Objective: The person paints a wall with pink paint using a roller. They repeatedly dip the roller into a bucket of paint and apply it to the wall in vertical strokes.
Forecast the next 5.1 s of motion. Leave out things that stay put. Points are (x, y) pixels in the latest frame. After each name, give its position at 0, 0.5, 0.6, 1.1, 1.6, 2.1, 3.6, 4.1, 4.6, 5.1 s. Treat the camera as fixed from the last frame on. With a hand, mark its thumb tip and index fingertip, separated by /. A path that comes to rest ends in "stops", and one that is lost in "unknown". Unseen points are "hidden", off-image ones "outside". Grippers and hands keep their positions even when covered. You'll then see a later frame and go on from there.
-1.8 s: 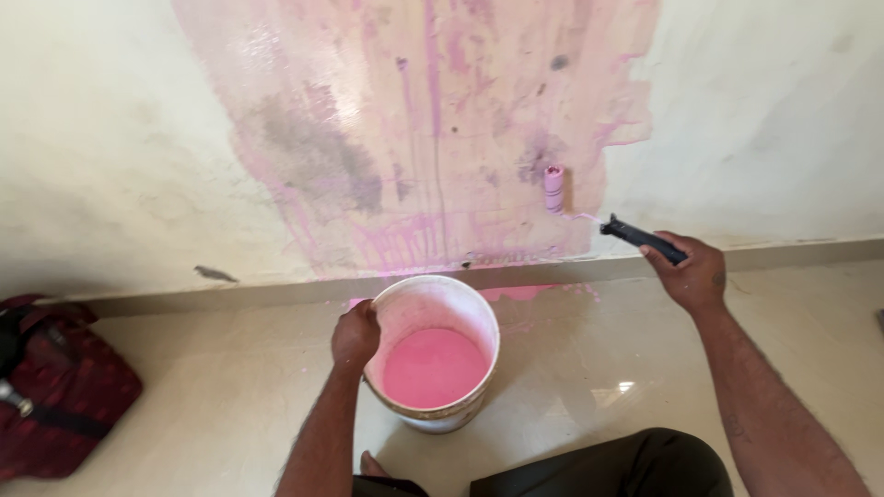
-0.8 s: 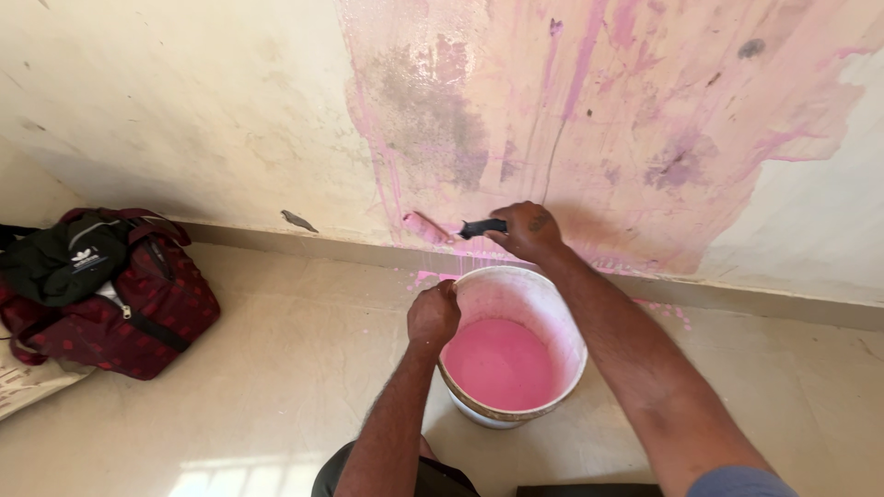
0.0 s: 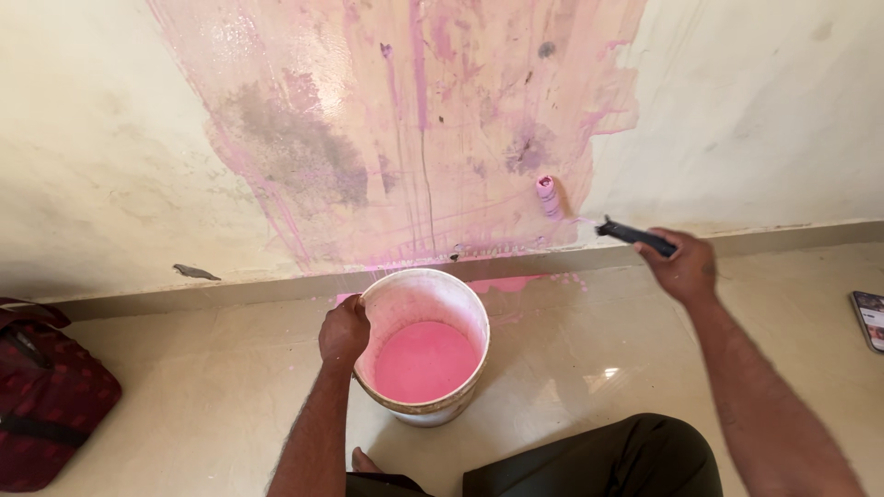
small paint roller with black handle: (602, 228) (429, 219) (390, 216) (386, 192) (631, 116) (557, 124) (688, 47) (443, 50) (293, 2) outside
white bucket of pink paint: (421, 347) (427, 344) (432, 343) (436, 341) (424, 339) (427, 339) (420, 340) (431, 337) (438, 337) (427, 335)
right hand: (630, 245)/(647, 230) (462, 233)/(474, 216) (422, 228)/(435, 210) (420, 203)/(432, 186) (677, 139)/(700, 133) (604, 144)/(615, 138) (744, 68)/(765, 67) (497, 69)/(513, 60) (350, 4)/outside outside

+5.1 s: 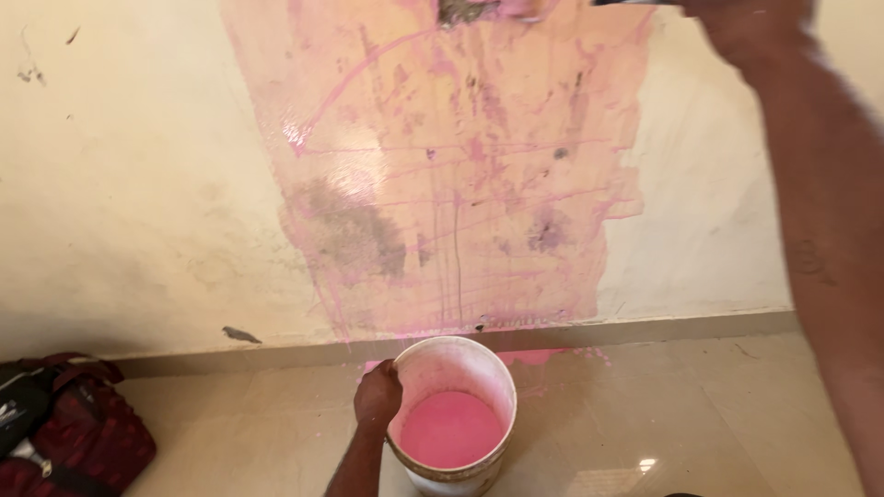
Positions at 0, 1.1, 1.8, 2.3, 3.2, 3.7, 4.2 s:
small paint roller with black handle: (597, 3) (560, 15) (400, 8) (421, 226) (344, 35) (370, 292) (318, 199)
white bucket of pink paint: (450, 414) (456, 411) (458, 412) (454, 422) (470, 413) (480, 407) (478, 396)
left hand: (394, 363)/(397, 362) (398, 361)/(401, 362) (399, 360)/(402, 362) (401, 359)/(404, 362) (409, 361)/(412, 363) (418, 361)/(410, 355) (423, 365)/(410, 357)
right hand: outside (603, 51)/(596, 74) (402, 59)/(386, 84) (425, 266)/(419, 290) (359, 85)/(352, 109) (373, 317)/(366, 338) (320, 236)/(314, 263)

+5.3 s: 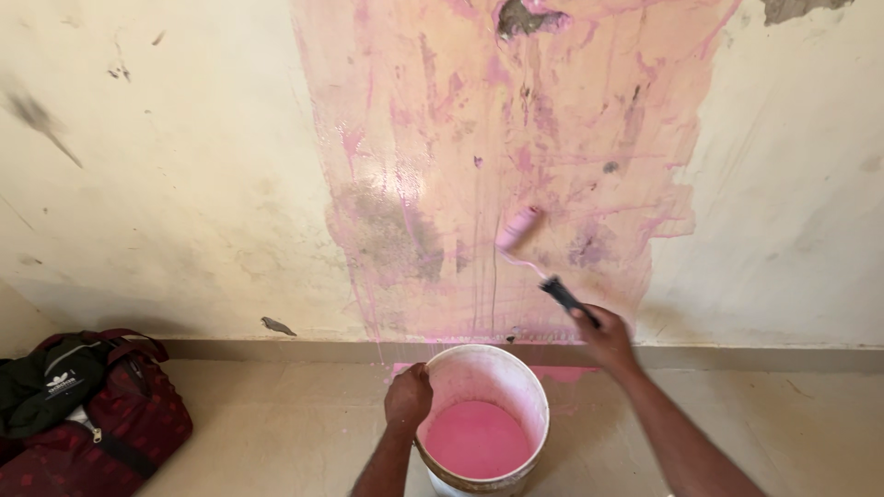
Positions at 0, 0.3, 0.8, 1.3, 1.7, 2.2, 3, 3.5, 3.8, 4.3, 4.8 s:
small paint roller with black handle: (547, 282) (631, 287) (463, 277) (477, 273) (613, 277) (589, 286) (480, 251) (662, 188) (672, 232) (491, 309) (434, 317)
white bucket of pink paint: (481, 421) (477, 429) (484, 426) (484, 426) (469, 425) (465, 427) (474, 424) (463, 422) (463, 426) (480, 431) (486, 433)
right hand: (573, 309)/(574, 318) (661, 316)/(668, 307) (489, 293)/(496, 291) (506, 288)/(512, 282) (645, 299)/(654, 289) (619, 311)/(628, 300) (509, 265)/(517, 253) (710, 211)/(718, 204) (714, 255)/(721, 246) (514, 319)/(521, 307) (457, 326)/(464, 318)

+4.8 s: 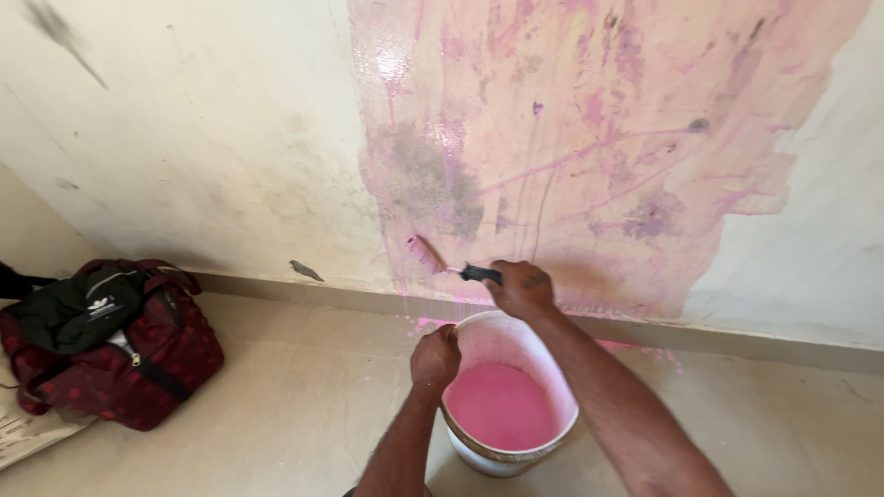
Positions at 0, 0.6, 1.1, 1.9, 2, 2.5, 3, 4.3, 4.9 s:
small paint roller with black handle: (464, 272) (670, 330) (612, 326) (611, 366) (613, 366) (607, 381) (619, 340) (671, 137) (603, 330)
right hand: (488, 283)/(496, 275) (692, 359)/(703, 342) (630, 345)/(634, 340) (622, 395)/(614, 371) (618, 397)/(618, 375) (604, 398)/(599, 399) (619, 375)/(614, 372) (654, 200)/(645, 202) (596, 357)/(597, 377)

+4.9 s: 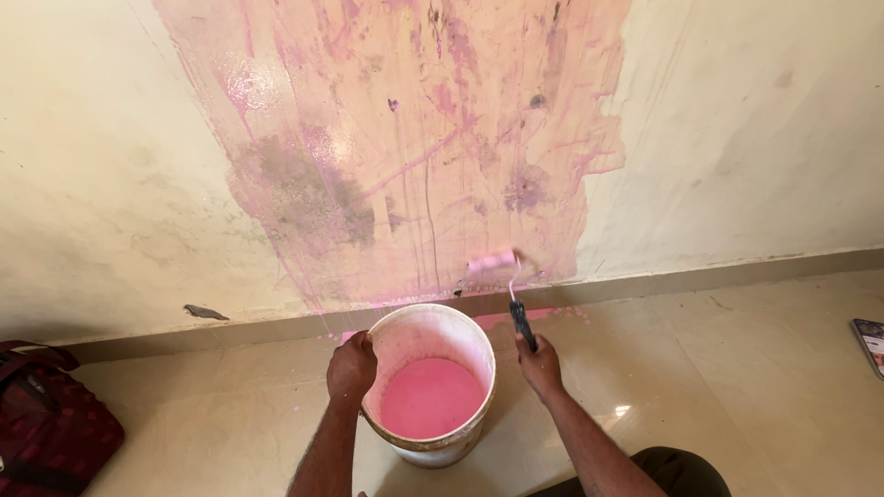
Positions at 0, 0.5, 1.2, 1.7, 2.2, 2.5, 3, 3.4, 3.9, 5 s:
small paint roller with black handle: (515, 304) (508, 254) (467, 69) (315, 143) (484, 174) (590, 187) (477, 238) (393, 273) (387, 278) (357, 289)
left hand: (368, 335)/(369, 336) (369, 335)/(370, 334) (374, 333)/(377, 334) (380, 334)/(383, 333) (373, 335)/(376, 334) (366, 336)/(368, 337) (366, 339)/(368, 336) (391, 315)/(390, 319) (407, 282)/(418, 296) (365, 300)/(361, 323)
right hand: (514, 330)/(519, 347) (510, 288)/(512, 304) (507, 111)/(506, 81) (361, 167)/(352, 141) (522, 203)/(520, 171) (625, 215)/(625, 186) (513, 260)/(510, 227) (426, 297)/(434, 265) (470, 331)/(471, 278) (481, 346)/(475, 325)

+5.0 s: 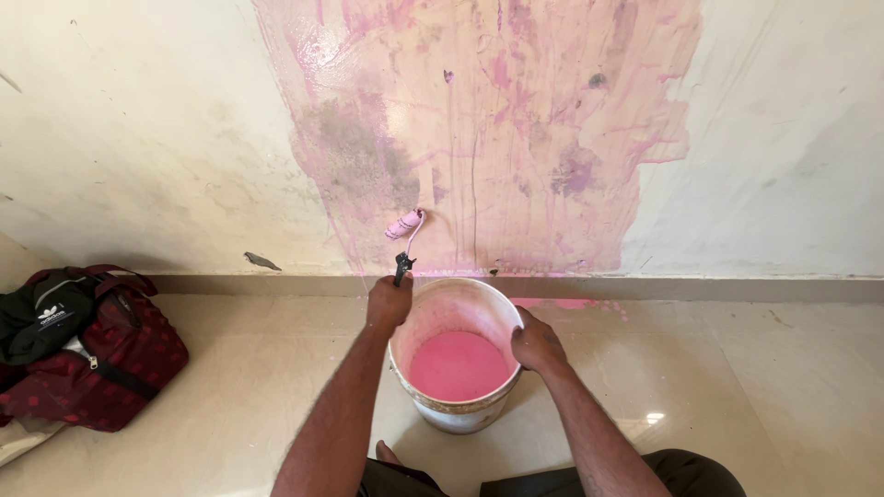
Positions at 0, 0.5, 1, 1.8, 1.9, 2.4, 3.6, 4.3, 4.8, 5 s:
small paint roller with black handle: (403, 260) (396, 269) (394, 311) (417, 336) (416, 336) (384, 283) (365, 143) (381, 286) (368, 277) (354, 236)
white bucket of pink paint: (456, 355) (485, 362) (490, 369) (491, 376) (491, 376) (485, 367) (486, 363) (493, 366) (488, 366) (486, 365)
left hand: (410, 271)/(405, 292) (400, 284)/(383, 295) (395, 324)/(378, 328) (421, 348)/(407, 355) (420, 347)/(405, 354) (387, 294)/(373, 303) (369, 181)/(346, 161) (389, 310)/(373, 306) (375, 299)/(365, 301) (362, 264)/(351, 258)
right hand: (519, 329)/(515, 308) (544, 340)/(544, 317) (543, 349)/(549, 325) (546, 358)/(551, 333) (546, 357)/(551, 332) (539, 346)/(545, 322) (544, 335)/(545, 318) (553, 338)/(555, 322) (547, 337)/(549, 321) (544, 334)/(545, 319)

